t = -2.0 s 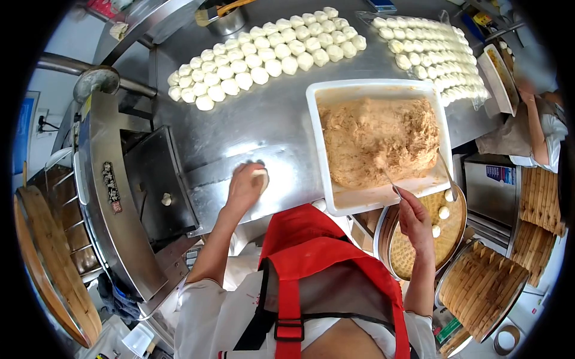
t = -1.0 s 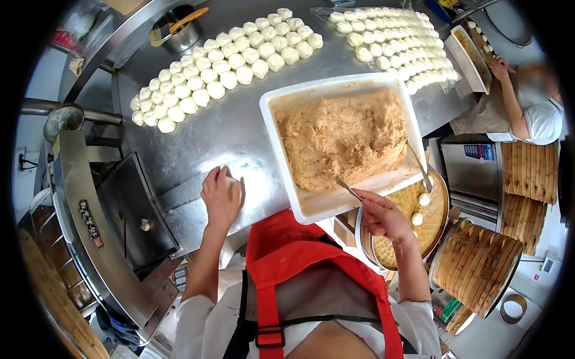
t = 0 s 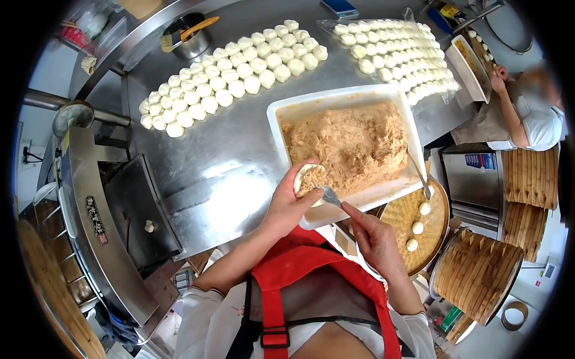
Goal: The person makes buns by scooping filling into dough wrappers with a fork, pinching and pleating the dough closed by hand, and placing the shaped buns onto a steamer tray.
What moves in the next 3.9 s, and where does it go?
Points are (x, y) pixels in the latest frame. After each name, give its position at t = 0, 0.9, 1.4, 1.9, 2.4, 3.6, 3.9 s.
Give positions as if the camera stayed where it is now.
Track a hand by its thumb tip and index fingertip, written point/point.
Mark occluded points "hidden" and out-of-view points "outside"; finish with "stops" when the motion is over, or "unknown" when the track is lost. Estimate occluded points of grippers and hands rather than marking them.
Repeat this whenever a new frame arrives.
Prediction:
white dough wrapper / bun: (309, 181) (276, 186) (272, 183) (300, 186) (303, 190) (297, 182) (300, 182)
metal fork: (346, 209) (344, 174) (358, 199) (363, 225) (359, 223) (368, 215) (367, 193)
left hand: (322, 192)/(316, 162) (282, 184)/(282, 164) (276, 184)/(277, 161) (289, 172)/(307, 163) (306, 192)/(309, 169) (303, 186)/(303, 160) (303, 188)/(302, 158)
right hand: (356, 226)/(347, 207) (364, 201)/(351, 172) (386, 223)/(371, 204) (378, 243)/(369, 227) (369, 237)/(360, 222) (372, 232)/(367, 216) (379, 224)/(373, 201)

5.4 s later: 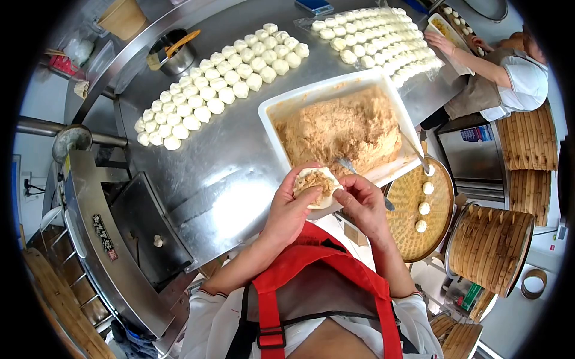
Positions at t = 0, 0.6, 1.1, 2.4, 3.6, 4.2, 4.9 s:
white dough wrapper / bun: (316, 188) (319, 193) (325, 195) (333, 188) (337, 188) (332, 181) (326, 188)
left hand: (317, 189)/(316, 165) (319, 198)/(325, 172) (323, 202)/(334, 177) (332, 186)/(337, 155) (332, 189)/(348, 165) (335, 201)/(331, 154) (324, 194)/(332, 168)
right hand: (334, 196)/(334, 187) (339, 196)/(341, 186) (345, 197)/(346, 186) (350, 191)/(350, 181) (352, 193)/(354, 180) (349, 191)/(351, 180) (342, 193)/(344, 178)

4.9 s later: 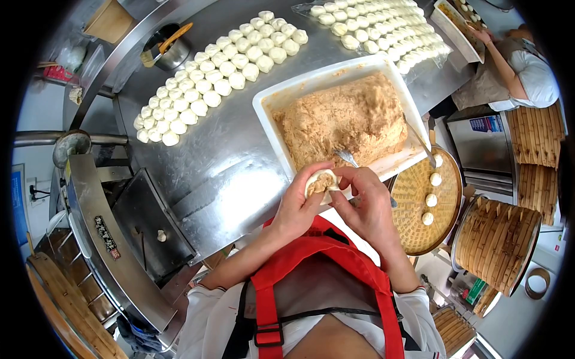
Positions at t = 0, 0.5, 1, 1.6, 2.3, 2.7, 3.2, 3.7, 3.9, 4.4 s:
white dough wrapper / bun: (322, 185) (324, 185) (325, 187) (327, 177) (332, 182) (334, 181) (321, 182) (315, 184) (318, 184) (322, 182)
left hand: (321, 191)/(329, 163) (321, 186)/(332, 164) (322, 187)/(334, 162) (320, 177)/(330, 151) (328, 180)/(342, 159) (332, 179)/(345, 160) (299, 148)/(334, 171) (289, 143)/(328, 175) (292, 142)/(330, 174) (305, 143)/(332, 178)

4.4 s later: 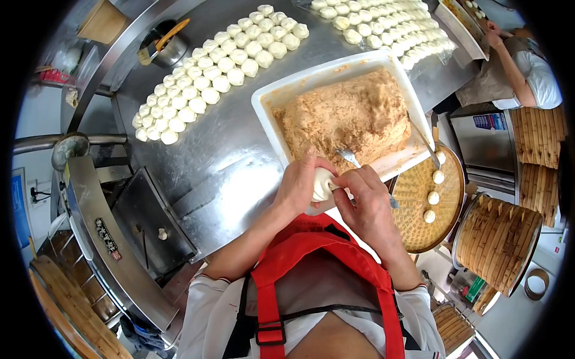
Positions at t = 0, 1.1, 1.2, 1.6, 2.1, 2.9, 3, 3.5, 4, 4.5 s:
white dough wrapper / bun: (323, 184) (322, 189) (325, 194) (326, 194) (323, 201) (322, 209) (324, 207) (331, 199) (361, 209) (435, 234)
left hand: (305, 144)/(333, 179) (320, 150)/(333, 175) (330, 160)/(334, 182) (326, 156)/(333, 177) (326, 164)/(334, 191) (323, 164)/(343, 192) (318, 162)/(349, 188) (318, 162)/(355, 187) (340, 165)/(366, 167) (401, 190)/(395, 175)
right hand: (339, 193)/(339, 182) (342, 195)/(339, 185) (343, 196)/(341, 186) (343, 199)/(343, 189) (342, 205)/(340, 197) (334, 222)/(335, 216) (338, 217)/(341, 210) (364, 222)/(365, 183) (367, 227)/(384, 191) (428, 238)/(440, 229)

